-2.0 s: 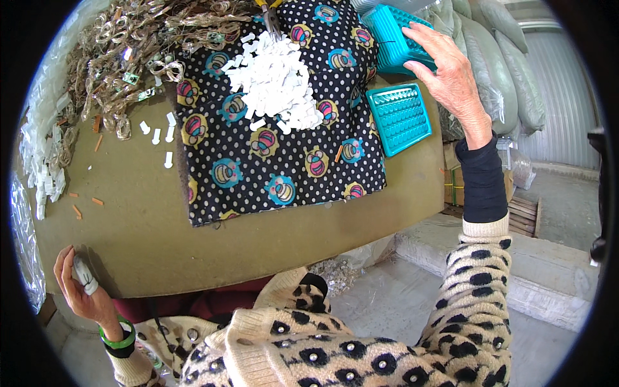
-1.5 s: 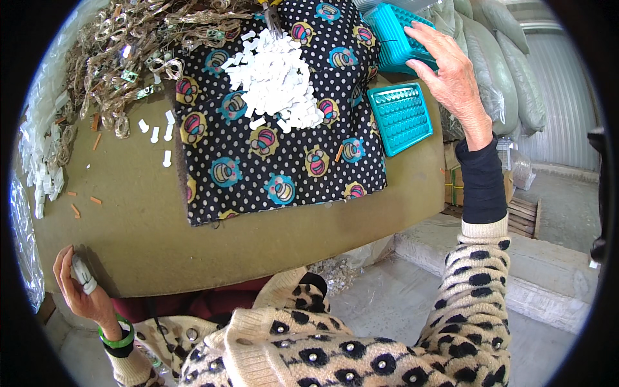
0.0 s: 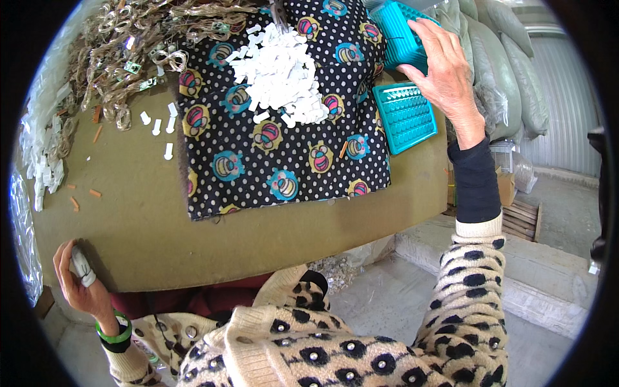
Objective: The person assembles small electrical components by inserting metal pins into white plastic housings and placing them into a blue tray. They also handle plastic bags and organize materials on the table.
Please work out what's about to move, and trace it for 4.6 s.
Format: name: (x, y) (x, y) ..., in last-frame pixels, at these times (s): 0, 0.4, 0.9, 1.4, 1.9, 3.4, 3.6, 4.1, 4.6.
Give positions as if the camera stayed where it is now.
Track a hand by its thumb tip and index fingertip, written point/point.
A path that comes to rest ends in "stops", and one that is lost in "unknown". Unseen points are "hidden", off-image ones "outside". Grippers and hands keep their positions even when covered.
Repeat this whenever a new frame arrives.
stack of teal trays of button batteries: (400, 38) (400, 38) (400, 38) (400, 38) (397, 32) (408, 25) (421, 24) (434, 61) (338, 175)
empty teal cover tray: (408, 24) (408, 24) (408, 24) (408, 24) (406, 20) (418, 17) (431, 16) (449, 37) (340, 171)
left hand: (78, 258)/(70, 243) (176, 241)/(178, 225) (410, 99)/(394, 72) (420, 101)/(385, 65) (426, 94)/(386, 64) (416, 86)/(407, 58) (405, 66)/(407, 61) (344, 7)/(396, 49) (318, 150)/(303, 126)
right hand: (410, 61)/(412, 22) (403, 60)/(411, 21) (406, 60)/(411, 21) (403, 60)/(410, 22) (404, 62)/(410, 23) (421, 51)/(422, 19) (433, 51)/(438, 20) (435, 94)/(450, 60) (377, 218)/(417, 175)

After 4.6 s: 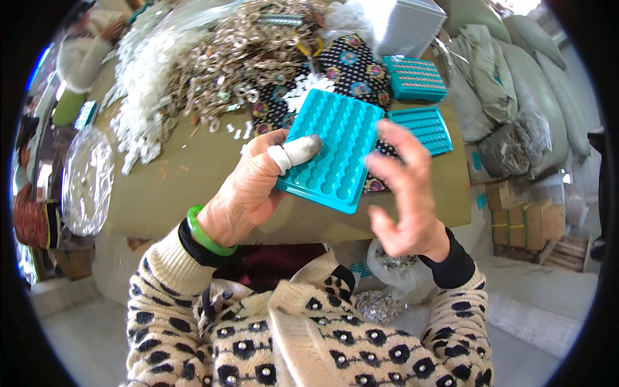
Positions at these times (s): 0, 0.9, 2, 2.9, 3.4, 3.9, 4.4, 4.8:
stack of teal trays of button batteries: (330, 153) (278, 182) (191, 239) (220, 138) (216, 148) (224, 150) stops
empty teal cover tray: (330, 150) (289, 170) (182, 247) (212, 127) (209, 145) (228, 143) (266, 91) (408, 98)
left hand: (317, 138)/(322, 135) (217, 164)/(243, 168) (170, 242)/(180, 206) (201, 153)/(197, 143) (190, 171)/(193, 144) (211, 185)/(205, 156) (170, 183)/(156, 156) (159, 204)/(152, 191)
right hand: (367, 192)/(376, 150) (318, 138)/(284, 146) (197, 236)/(208, 200) (259, 150)/(236, 133) (257, 138)/(244, 121) (242, 116)/(253, 105) (295, 98)/(304, 89) (419, 123)/(415, 115)

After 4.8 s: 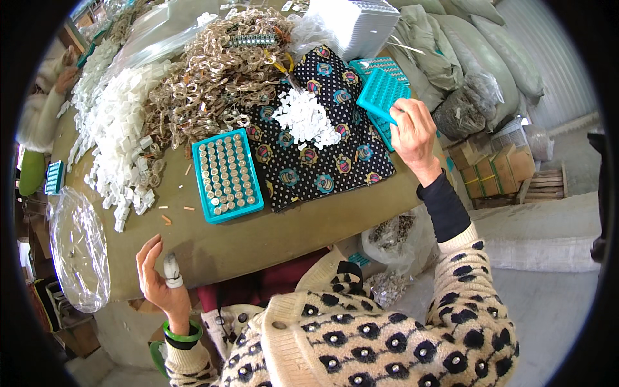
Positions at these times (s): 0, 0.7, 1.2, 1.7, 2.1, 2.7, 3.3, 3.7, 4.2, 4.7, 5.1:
empty teal cover tray: (384, 97) (390, 66) (373, 72) (375, 71) (374, 66) (372, 73) stops
coiled wire with small circuit board: hidden hidden hidden hidden hidden hidden hidden (165, 165) (151, 156) (142, 176) (181, 227)
left hand: (170, 254)/(159, 242) (173, 258)/(167, 248) (175, 259)/(169, 248) (177, 260)/(171, 250) (181, 261)/(174, 248) (187, 252)/(178, 246) (194, 256)/(180, 250) (194, 258)/(181, 251) (195, 255)/(182, 251) (151, 236)/(147, 217) (166, 225)/(160, 213)
right hand: (396, 116)/(394, 110) (401, 73)/(401, 73) (383, 76)/(381, 73) (382, 88)/(380, 79) (379, 86)/(377, 73) (281, 123)/(274, 116) (164, 167)/(159, 167) (171, 164)/(163, 157) (155, 162)/(157, 157) (145, 163)/(154, 175) (177, 220)/(175, 212)

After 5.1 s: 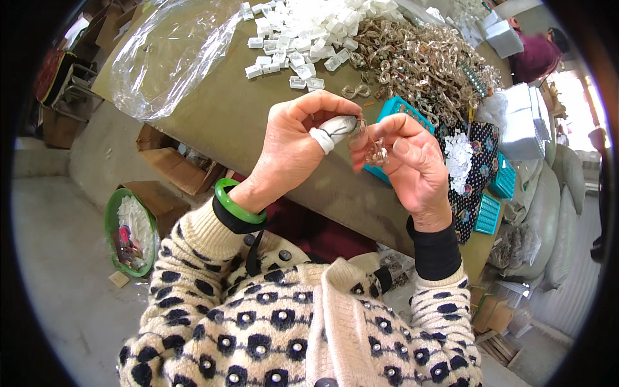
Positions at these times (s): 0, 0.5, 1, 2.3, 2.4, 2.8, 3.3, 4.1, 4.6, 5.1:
coiled wire with small circuit board: (371, 145) (367, 149) (371, 163) (348, 186) (352, 180) (374, 172) (391, 170) (374, 161) (369, 160) (366, 162)
white hinged plastic battery housing: (298, 83) (298, 83) (298, 83) (298, 83) (298, 83) (304, 82) (296, 84) (363, 141) (352, 132) (360, 145)
left hand: (352, 127)/(357, 114) (352, 150)/(362, 136) (348, 152)/(353, 158) (335, 170)/(341, 179) (329, 146)/(329, 146) (295, 92)/(304, 84) (288, 87)/(298, 77) (351, 158)/(359, 138) (337, 153)/(348, 129) (351, 173)/(353, 146)
right hand: (388, 140)/(377, 130) (368, 151)/(367, 157) (371, 174)/(373, 166) (352, 190)/(356, 182) (357, 186)/(360, 179) (380, 177)/(377, 172) (398, 174)/(394, 165) (381, 167)/(385, 160) (378, 163)/(380, 160) (375, 166)/(374, 165)

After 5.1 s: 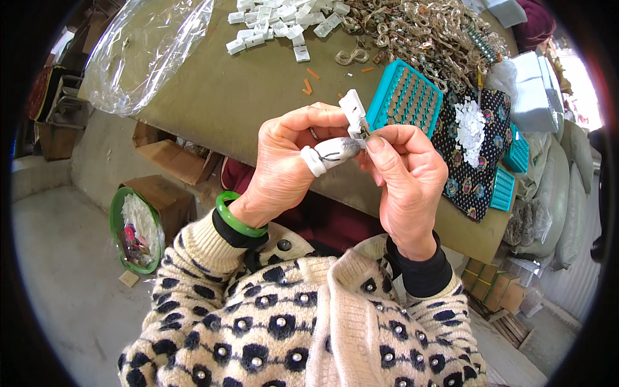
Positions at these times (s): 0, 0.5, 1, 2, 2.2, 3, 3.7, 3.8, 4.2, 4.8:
coiled wire with small circuit board: (365, 135) (378, 160) (359, 143) (351, 173) (350, 180) (345, 131) (351, 149) (353, 147) (358, 141) (366, 148)
white hinged plastic battery housing: (355, 114) (347, 122) (333, 127) (355, 154) (357, 155) (352, 112) (356, 135) (362, 133) (367, 117) (374, 125)
small silver button battery: hidden hidden hidden hidden hidden hidden hidden hidden (428, 111) (376, 137)
left hand: (347, 149)/(348, 116) (346, 148)/(342, 117) (331, 132)/(344, 123) (339, 161)/(344, 139) (341, 173)/(347, 149) (340, 129)/(338, 115) (333, 140)/(328, 137) (340, 140)/(338, 136) (347, 139)/(355, 114) (362, 149)/(367, 121)
right hand: (376, 139)/(375, 138) (367, 155)/(369, 143) (357, 150)/(369, 142) (357, 160)/(351, 139) (364, 161)/(365, 153) (419, 100)/(423, 94) (440, 95)/(442, 95) (440, 101)/(442, 100) (433, 107)/(435, 104) (385, 142)/(386, 132)

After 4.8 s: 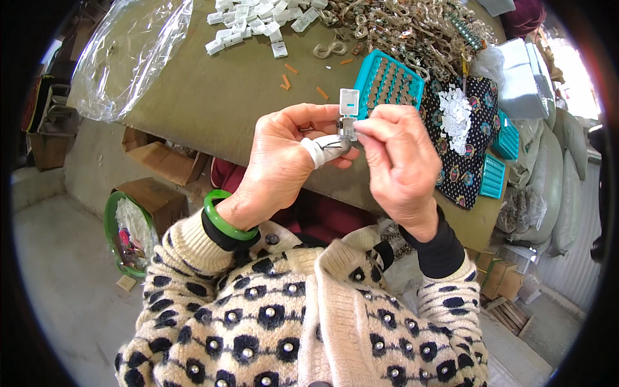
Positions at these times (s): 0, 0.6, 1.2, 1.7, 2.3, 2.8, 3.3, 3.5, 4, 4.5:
coiled wire with small circuit board: (346, 138) (342, 150) (335, 148) (345, 157) (344, 148) (338, 153) (342, 180) (350, 183) hidden hidden
white hinged plastic battery housing: (349, 114) (346, 121) (342, 118) (359, 113) (350, 114) (347, 129) (354, 134) (363, 132) (360, 143) (352, 160)
small silver button battery: (355, 127) (340, 134) (350, 128) (359, 123) hidden hidden (349, 138) (358, 140) hidden hidden
small silver button battery: hidden hidden (411, 95) (392, 120) (351, 128) (349, 139) (347, 150) (356, 152) hidden hidden
left hand: (342, 140)/(346, 112) (338, 147)/(342, 123) (328, 126)/(337, 116) (337, 123)/(349, 106) (329, 133)/(339, 114) (326, 152)/(331, 136) (327, 138)/(341, 124) (337, 140)/(350, 127) (336, 144)/(343, 126) (334, 155)/(343, 149)
right hand: (365, 132)/(364, 122) (342, 153)/(344, 130) (415, 105)/(416, 94) (397, 122)/(401, 117) (357, 130)/(362, 123) (347, 140)/(351, 110) (364, 129)/(366, 103) (371, 129)/(375, 109) (350, 158)/(357, 130) (338, 160)/(350, 140)

